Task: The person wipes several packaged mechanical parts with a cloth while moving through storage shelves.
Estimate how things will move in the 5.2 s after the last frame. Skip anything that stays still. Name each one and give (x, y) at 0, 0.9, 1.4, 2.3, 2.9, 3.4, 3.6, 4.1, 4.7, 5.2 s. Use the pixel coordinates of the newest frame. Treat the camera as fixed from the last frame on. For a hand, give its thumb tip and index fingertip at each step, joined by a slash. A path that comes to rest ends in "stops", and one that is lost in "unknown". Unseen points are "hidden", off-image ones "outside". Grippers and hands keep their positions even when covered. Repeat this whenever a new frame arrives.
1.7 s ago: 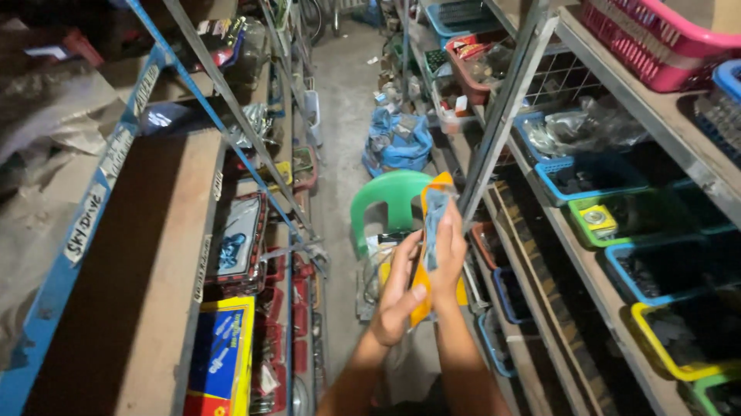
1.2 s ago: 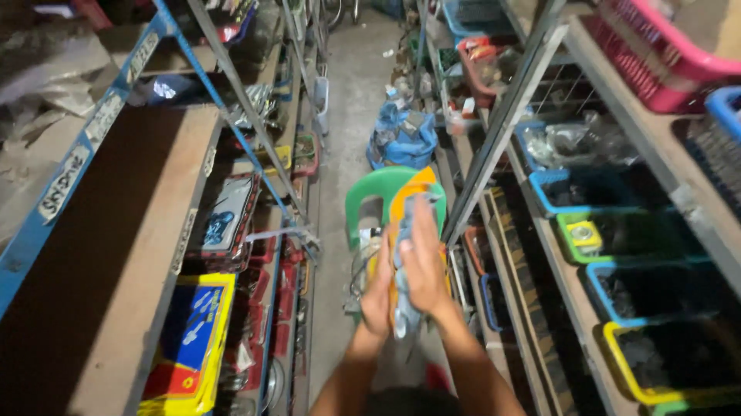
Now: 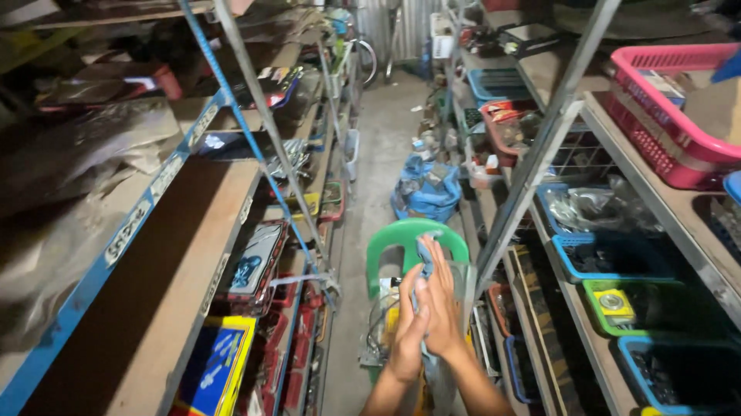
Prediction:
clear Makoto cable packet with orange header: (431, 329) (423, 306) (376, 355) outside outside outside (362, 388) (342, 393) outside outside
light blue cloth: (426, 283) (446, 265) (404, 293) (347, 394) outside (369, 345) (356, 362) (333, 343) outside outside
left hand: (425, 305)/(420, 268) (412, 326)/(413, 268) (404, 326)/(383, 305) outside outside outside (330, 389)/(328, 383) outside outside outside
right hand: (422, 282)/(420, 243) (446, 264)/(440, 272) (408, 280)/(404, 274) (324, 360)/(333, 349) outside (350, 316)/(369, 321) (334, 338)/(340, 336) (303, 325)/(310, 324) outside outside

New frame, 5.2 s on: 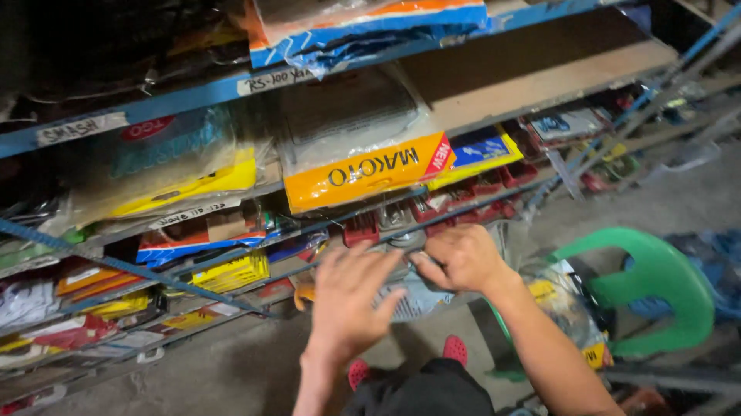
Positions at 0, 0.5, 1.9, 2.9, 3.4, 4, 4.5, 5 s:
clear Makoto cable packet with orange header: (408, 283) (457, 271) (430, 272) (386, 298) (437, 298) (424, 287) (420, 294) (434, 299)
light blue cloth: (428, 263) (590, 195) (464, 240) (435, 268) (437, 271) (484, 233) (543, 216) (475, 249)
left hand: (405, 287)/(398, 249) (414, 268)/(411, 249) (409, 267)/(405, 252) (370, 290)/(367, 287) (422, 282)/(426, 277) (393, 297)/(400, 286) (382, 286)/(376, 292) (403, 281)/(399, 283)
right hand: (417, 255)/(439, 260) (653, 215)/(633, 198) (467, 226)/(469, 221) (441, 239)/(447, 246) (435, 252)/(432, 247) (484, 200)/(484, 208) (580, 177)/(553, 192) (469, 228)/(474, 227)

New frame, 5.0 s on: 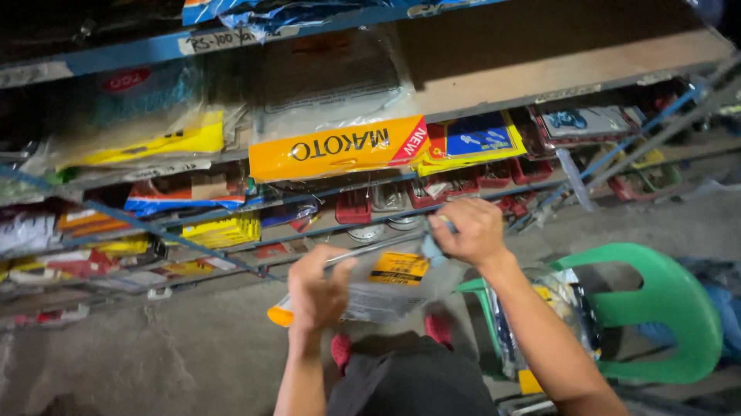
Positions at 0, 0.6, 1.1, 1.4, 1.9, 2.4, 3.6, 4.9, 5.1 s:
clear Makoto cable packet with orange header: (382, 281) (382, 276) (337, 284) (340, 263) (383, 254) (352, 272) (357, 256) (315, 260) (329, 262)
light blue cloth: (435, 240) (431, 230) (351, 254) (434, 201) (470, 193) (404, 238) (399, 235) (401, 231) (426, 216)
left hand: (354, 258)/(349, 260) (356, 261)/(352, 263) (310, 273)/(313, 268) (294, 268)/(295, 264) (322, 257)/(319, 259) (383, 269)/(372, 211) (340, 241)/(332, 235) (239, 225)/(236, 225) (238, 223)/(236, 228)
right hand: (430, 218)/(440, 219) (429, 208)/(434, 211) (353, 232)/(364, 229) (456, 189)/(456, 204) (485, 170)/(470, 185) (411, 219)/(410, 228) (408, 213)/(419, 232) (397, 217)/(408, 213) (426, 193)/(440, 216)

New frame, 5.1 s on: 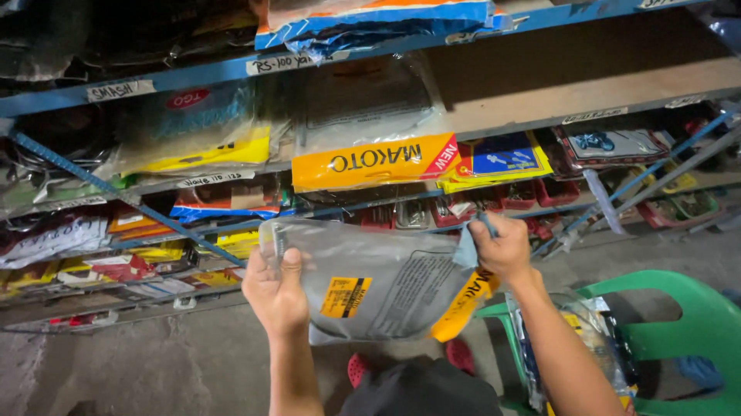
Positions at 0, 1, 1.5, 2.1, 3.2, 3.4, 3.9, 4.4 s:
clear Makoto cable packet with orange header: (376, 285) (395, 294) (381, 303) (424, 306) (386, 295) (411, 293) (455, 291) (386, 277)
light blue cloth: (471, 243) (445, 267) (479, 258) (484, 267) (416, 261) (433, 257) (465, 235) (433, 232)
left hand: (293, 244)/(291, 249) (343, 254)/(343, 257) (285, 250)/(284, 253) (423, 283)/(409, 248) (388, 273)/(392, 218) (410, 268)/(412, 249) (433, 265)/(424, 231) (362, 252)/(352, 248)
right hand: (472, 220)/(484, 243) (439, 258)/(448, 253) (469, 262)/(468, 247) (485, 263)/(467, 256) (413, 256)/(419, 242) (446, 257)/(437, 234) (481, 241)/(476, 209) (438, 228)/(444, 219)

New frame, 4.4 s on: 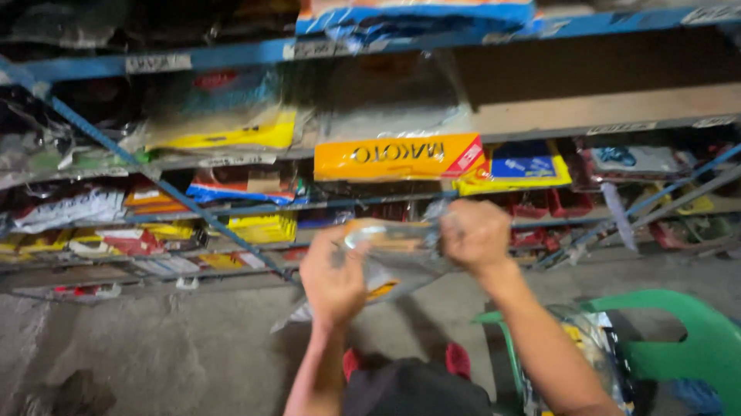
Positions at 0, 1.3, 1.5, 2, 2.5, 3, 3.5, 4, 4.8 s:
clear Makoto cable packet with orange header: (388, 266) (441, 256) (417, 246) (410, 239) (432, 245) (482, 265) (444, 264) (391, 272) (381, 287)
light blue cloth: (437, 225) (450, 219) (460, 193) (439, 221) (468, 221) (484, 222) (490, 212) (378, 223) (464, 257)
left hand: (366, 240)/(357, 235) (440, 242)/(422, 220) (408, 238)/(398, 234) (402, 232)/(395, 212) (431, 217)/(436, 222) (441, 226)/(435, 235) (398, 231)/(400, 241) (344, 227)/(356, 231) (316, 219)/(339, 230)
right hand: (442, 221)/(447, 215) (436, 208)/(463, 217) (477, 169)/(472, 178) (441, 200)/(454, 213) (476, 207)/(475, 206) (502, 195)/(484, 201) (487, 209)/(493, 194) (370, 218)/(384, 205) (458, 254)/(471, 249)

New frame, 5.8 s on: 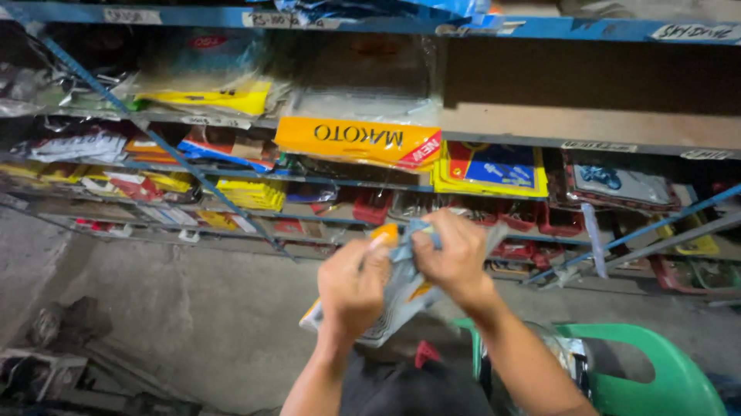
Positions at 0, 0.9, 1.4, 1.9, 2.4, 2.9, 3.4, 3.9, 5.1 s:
clear Makoto cable packet with orange header: (399, 289) (364, 266) (399, 251) (352, 242) (329, 222) (333, 226) (366, 221) (367, 221) (359, 247)
light blue cloth: (413, 240) (517, 255) (511, 169) (354, 195) (427, 182) (391, 210) (419, 203) (445, 154) (409, 208)
left hand: (384, 247)/(388, 259) (282, 196)/(296, 201) (329, 196)/(346, 202) (326, 203)/(326, 229) (277, 156)/(281, 181) (305, 168)/(307, 191) (341, 179)/(304, 147) (341, 213)/(340, 201) (352, 218)/(360, 208)
right hand: (410, 235)/(419, 222) (545, 243)/(537, 258) (496, 211)/(494, 185) (338, 196)/(358, 187) (434, 167)/(439, 186) (380, 202)/(401, 204) (412, 198)/(424, 205) (485, 164)/(467, 157) (406, 211)/(422, 216)

